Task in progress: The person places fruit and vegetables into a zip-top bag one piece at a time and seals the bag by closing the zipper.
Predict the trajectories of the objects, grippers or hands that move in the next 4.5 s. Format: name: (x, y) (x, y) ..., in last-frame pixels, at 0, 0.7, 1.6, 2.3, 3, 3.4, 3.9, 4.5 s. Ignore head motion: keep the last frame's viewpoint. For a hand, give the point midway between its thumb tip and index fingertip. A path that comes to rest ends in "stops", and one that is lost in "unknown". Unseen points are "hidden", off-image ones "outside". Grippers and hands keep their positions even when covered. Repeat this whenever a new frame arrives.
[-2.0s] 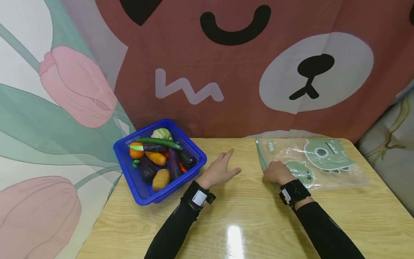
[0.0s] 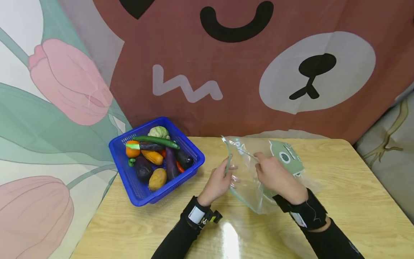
clear zip-top bag with green print: (267, 173) (259, 173) (258, 170) (262, 172) (265, 173) stops
green cucumber: (157, 140) (157, 140) (157, 140) (157, 140) (159, 143) (158, 138) (175, 123) (216, 138)
left hand: (235, 162) (229, 164) (212, 154) (173, 141) (172, 146) (173, 137) (189, 119) (223, 127)
right hand: (258, 161) (273, 163) (266, 159) (268, 163) stops

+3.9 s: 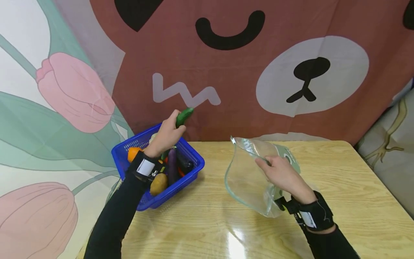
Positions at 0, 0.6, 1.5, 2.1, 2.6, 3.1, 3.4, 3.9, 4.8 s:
green cucumber: (172, 128) (209, 143) (252, 173) (253, 180) (258, 195) stops
left hand: (186, 123) (216, 130) (256, 170) (264, 185) (265, 177) (231, 147) (206, 141) (177, 149) (175, 159)

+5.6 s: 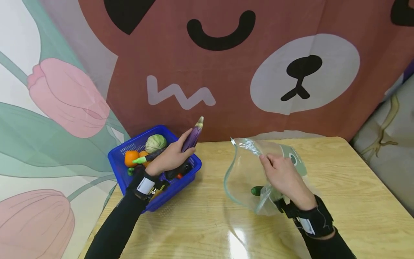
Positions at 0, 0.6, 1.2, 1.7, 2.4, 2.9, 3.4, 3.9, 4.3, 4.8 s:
clear zip-top bag with green print: (263, 175) (264, 174) (265, 174) (264, 176) (258, 175) stops
long purple eggplant: (187, 146) (208, 160) (228, 181) (241, 182) (247, 183) (251, 179) stops
plump black eggplant: (186, 167) (186, 167) (186, 167) (186, 167) (186, 167) (186, 167) (186, 167) (186, 167) (175, 163) (168, 156)
left hand: (195, 138) (221, 157) (239, 181) (244, 183) (253, 183) (239, 167) (206, 147) (187, 160) (184, 167) (186, 165)
right hand: (267, 164) (268, 162) (261, 163) (252, 166) (253, 163) (257, 162) (258, 161) (262, 160) stops

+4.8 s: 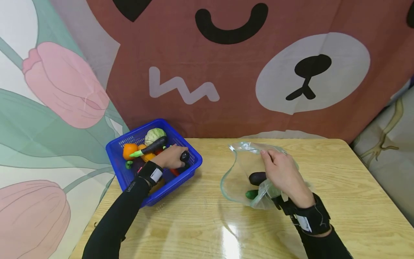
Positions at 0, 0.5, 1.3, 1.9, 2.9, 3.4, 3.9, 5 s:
clear zip-top bag with green print: (260, 175) (261, 175) (262, 177) (262, 178) (260, 184) stops
plump black eggplant: (180, 155) (183, 149) hidden (227, 182) (258, 190) (260, 194) hidden hidden
left hand: (187, 161) (192, 149) (210, 158) (239, 183) (264, 190) (271, 196) (254, 188) (181, 138)

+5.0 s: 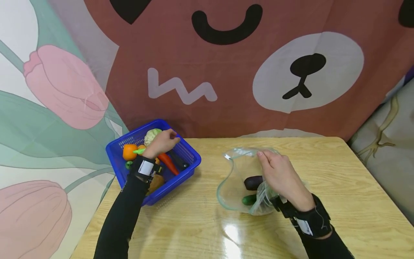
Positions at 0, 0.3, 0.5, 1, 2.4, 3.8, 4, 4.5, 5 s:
dark eggplant with bright green stem: (145, 150) (153, 148) (157, 147) (157, 146) (164, 140) (228, 180) (230, 181) (235, 180) hidden
left hand: (180, 137) (174, 140) (173, 141) (172, 144) (178, 135) (249, 181) (251, 181) (254, 183) (254, 183)
right hand: (262, 160) (263, 160) (264, 160) (265, 160) (261, 156) (258, 161) (256, 161) (255, 161) (253, 163)

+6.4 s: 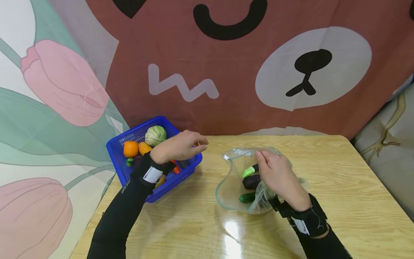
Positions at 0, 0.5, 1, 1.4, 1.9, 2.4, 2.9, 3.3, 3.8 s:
small slim dark eggplant: (183, 163) (183, 163) (183, 163) (180, 159) (175, 158) (168, 151) (175, 150) (192, 162) (205, 172)
left hand: (209, 150) (182, 158) (184, 165) (184, 167) (187, 165) (179, 157) (190, 154) (208, 166) (222, 175)

